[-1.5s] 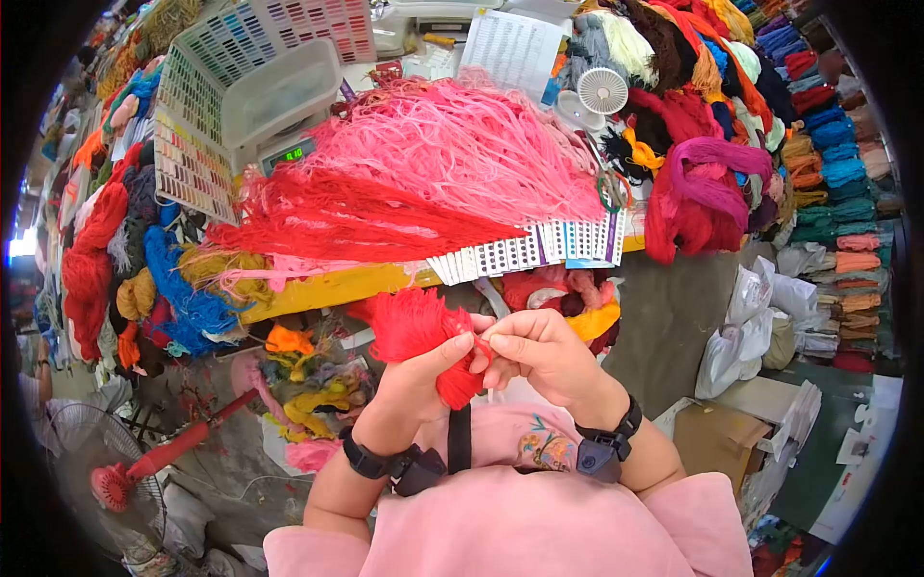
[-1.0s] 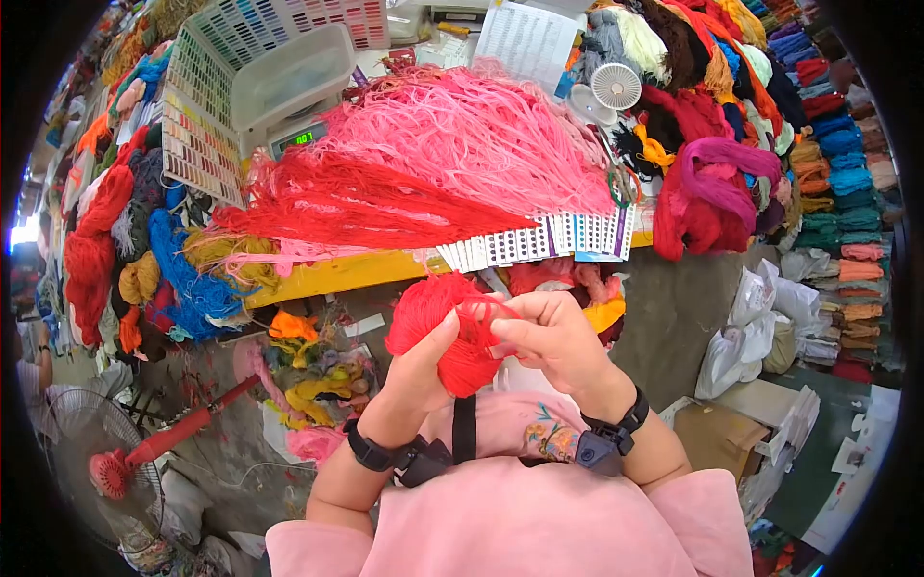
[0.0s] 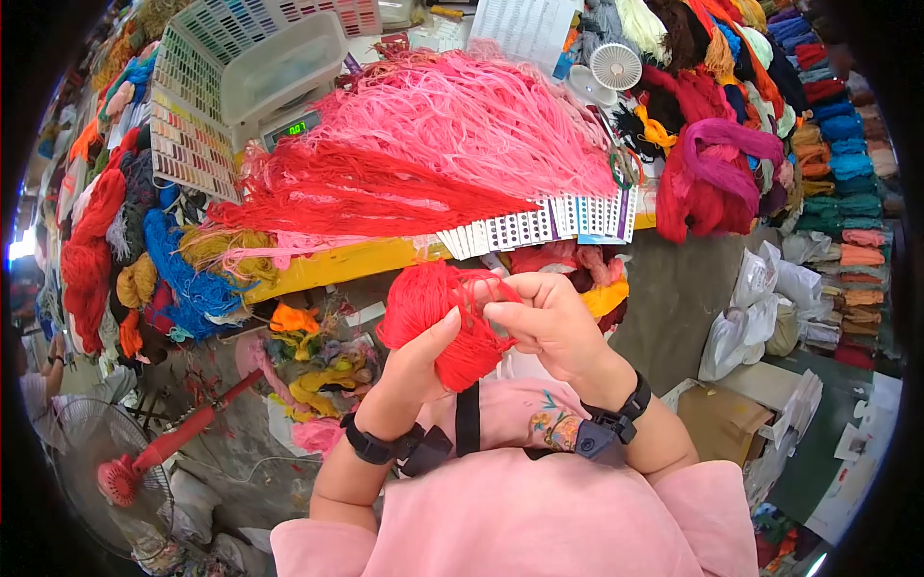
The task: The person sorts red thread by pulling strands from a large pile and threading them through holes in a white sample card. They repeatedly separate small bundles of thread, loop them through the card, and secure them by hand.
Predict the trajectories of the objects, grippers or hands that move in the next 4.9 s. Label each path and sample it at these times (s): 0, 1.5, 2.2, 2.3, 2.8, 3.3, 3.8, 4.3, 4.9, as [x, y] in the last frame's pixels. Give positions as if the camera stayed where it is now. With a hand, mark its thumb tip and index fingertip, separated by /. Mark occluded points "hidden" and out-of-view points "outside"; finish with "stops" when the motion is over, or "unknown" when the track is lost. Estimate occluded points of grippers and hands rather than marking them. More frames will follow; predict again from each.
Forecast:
red thread skein: [440, 320] [336, 295] [513, 214] [514, 218] [519, 209] [519, 200] [512, 199] [411, 207] [455, 248]
white sample card with holes: [544, 221] [544, 221] [553, 214] [552, 214] [554, 211] [561, 209] [558, 210] [550, 217] [550, 218]
small bundle of red strands: [495, 293] [608, 223] [609, 191] [608, 190] [602, 192] [598, 198] [547, 200] [463, 189] hidden
left hand: [451, 307]/[483, 278] [276, 282]/[285, 274] [552, 214]/[552, 215] [554, 216]/[554, 217] [552, 208]/[554, 210] [540, 200]/[540, 200] [522, 192]/[519, 197] [355, 142]/[371, 141] [448, 229]/[484, 220]
right hand: [495, 302]/[482, 296] [708, 190]/[709, 197] [565, 206]/[568, 201] [564, 209]/[567, 202] [562, 218]/[563, 202] [566, 215]/[566, 201] [556, 212]/[559, 198] [551, 216]/[556, 199] [501, 246]/[497, 246]

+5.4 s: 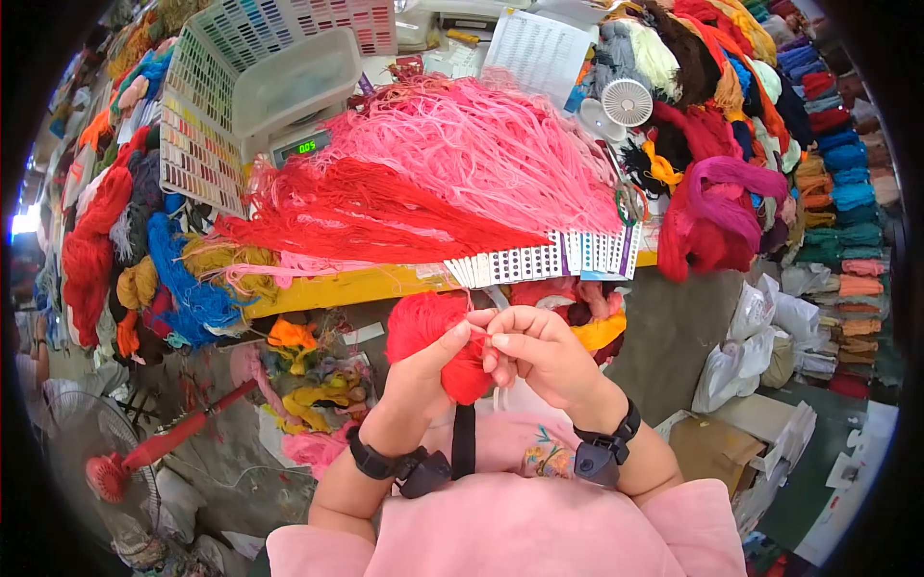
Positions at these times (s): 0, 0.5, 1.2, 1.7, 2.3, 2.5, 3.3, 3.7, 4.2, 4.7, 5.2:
red thread skein: [436, 338] [419, 362] [421, 359] [419, 358] [433, 359] [431, 361] [445, 360] [473, 330] [390, 295] [481, 255] [530, 246]
small bundle of red strands: hidden hidden hidden hidden [481, 335] [480, 331] [493, 336] [539, 348] [628, 236] [676, 206] [620, 222]
left hand: [461, 326]/[491, 321] [416, 335]/[464, 333] [442, 342]/[463, 329] [442, 338]/[460, 324] [426, 320]/[474, 326] [409, 328]/[470, 328] [464, 348]/[483, 315] [507, 326]/[519, 345] [328, 283]/[326, 285] [482, 227]/[493, 229] [566, 250]/[562, 251]
right hand: [500, 339]/[489, 338] [492, 337]/[474, 343] [460, 359]/[452, 361] [457, 353]/[448, 352] [464, 353]/[457, 349] [500, 344]/[491, 346] [485, 351]/[474, 344] [558, 353]/[557, 356] [709, 215]/[703, 215] [646, 218]/[642, 217] [583, 245]/[586, 237]

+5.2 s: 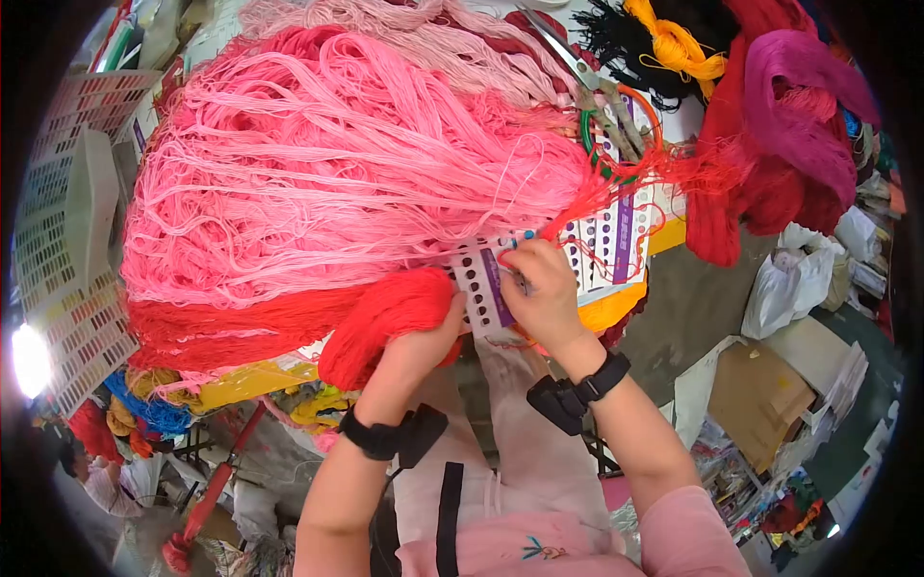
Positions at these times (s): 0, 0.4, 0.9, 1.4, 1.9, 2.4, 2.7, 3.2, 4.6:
red thread skein: [387, 317] [395, 309] [387, 314] [327, 369] [228, 479] outside outside outside outside
small bundle of red strands: [592, 199] [585, 207] [577, 220] [406, 295] hidden hidden hidden hidden hidden
left hand: [467, 297]/[465, 294] [465, 281]/[471, 294] [416, 299]/[440, 283] [285, 320]/[287, 350] [175, 469]/[194, 451] [211, 576]/[241, 560] outside outside outside
right hand: [509, 273]/[509, 260] [488, 308]/[485, 274] [491, 296]/[486, 268] [469, 299]/[475, 259] [458, 313]/[466, 274] outside outside outside outside

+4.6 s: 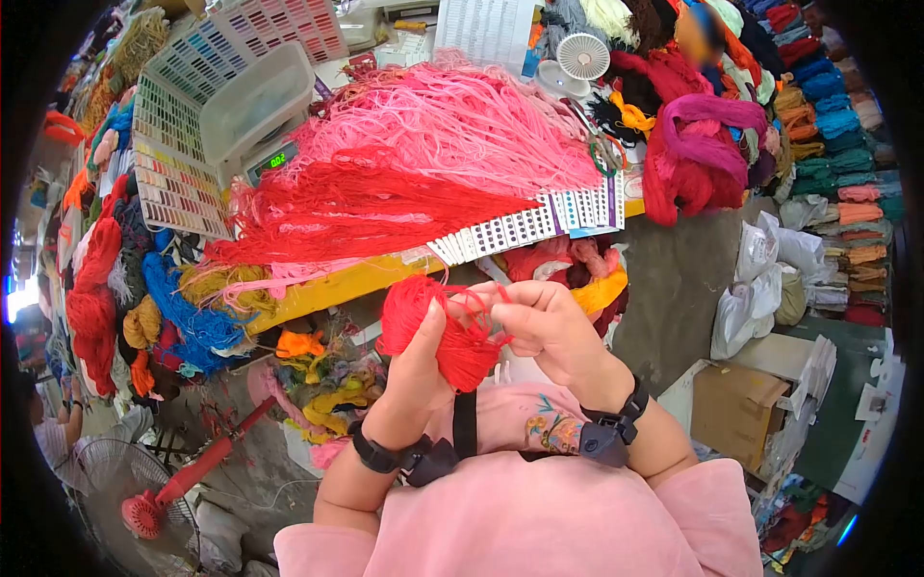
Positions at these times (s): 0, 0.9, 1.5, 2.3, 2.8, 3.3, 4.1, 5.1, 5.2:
red thread skein: [437, 329] [427, 342] [415, 338] [453, 276] [348, 302] [431, 261] [521, 211] [535, 194] [538, 195]
white sample card with holes: [546, 216] [546, 216] [546, 216] [546, 216] [546, 216] [546, 216] [560, 210] [562, 202] [562, 202]
small bundle of red strands: hidden [492, 311] [477, 309] [526, 298] [652, 205] [647, 162] [609, 178] [599, 183] [596, 184]
left hand: [438, 301]/[480, 295] [405, 313]/[476, 297] [431, 315]/[448, 299] [487, 281]/[492, 301] [296, 283]/[297, 281] [369, 233]/[376, 235] [557, 209]/[556, 211] [548, 192]/[551, 194] [554, 193]/[558, 195]
right hand: [501, 312]/[482, 305] [473, 334]/[457, 325] [457, 332]/[443, 319] [554, 307]/[554, 310] [740, 151]/[742, 157] [691, 146]/[689, 146] [572, 201]/[574, 193] [567, 211]/[564, 198] [569, 209]/[565, 197]

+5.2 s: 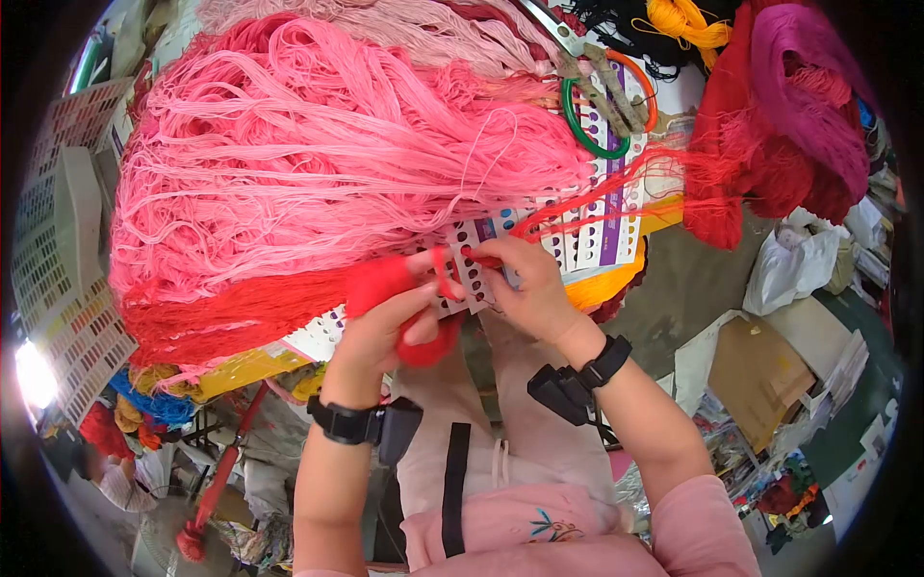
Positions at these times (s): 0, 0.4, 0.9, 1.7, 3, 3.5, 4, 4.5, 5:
red thread skein: [390, 300] [335, 343] [214, 443] outside outside outside outside outside outside
small bundle of red strands: [563, 211] [414, 275] hidden hidden hidden hidden hidden hidden hidden
left hand: [432, 281]/[452, 268] [305, 307]/[312, 330] [145, 442]/[160, 414] outside outside outside outside outside outside
right hand: [491, 276]/[481, 250] [465, 275]/[469, 241] [459, 284]/[462, 241] outside outside outside outside outside outside

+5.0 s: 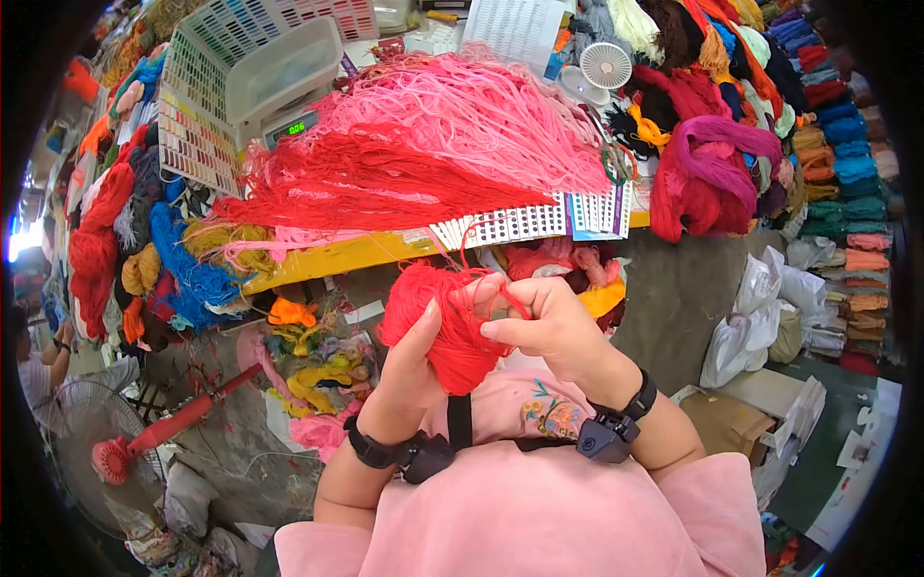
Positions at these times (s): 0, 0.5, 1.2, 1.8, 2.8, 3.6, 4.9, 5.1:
red thread skein: [440, 322] [439, 321] [446, 316] [471, 302] [473, 285] [431, 241] [559, 196] [551, 202]
small bundle of red strands: [514, 300] [516, 290] [517, 281] [533, 267] [558, 273] [644, 173] [607, 187] [598, 186]
left hand: [429, 297]/[487, 282] [425, 297]/[494, 295] [444, 296]/[494, 272] [481, 280]/[515, 258] [469, 304]/[506, 278] [369, 218]/[363, 227] [562, 181]/[568, 194] [558, 188]/[567, 202]
right hand: [492, 321]/[478, 317] [515, 315]/[495, 305] [491, 306]/[487, 302] [514, 290]/[500, 284] [574, 294]/[570, 288] [709, 160]/[702, 158] [574, 207]/[570, 212] [573, 217]/[570, 219]

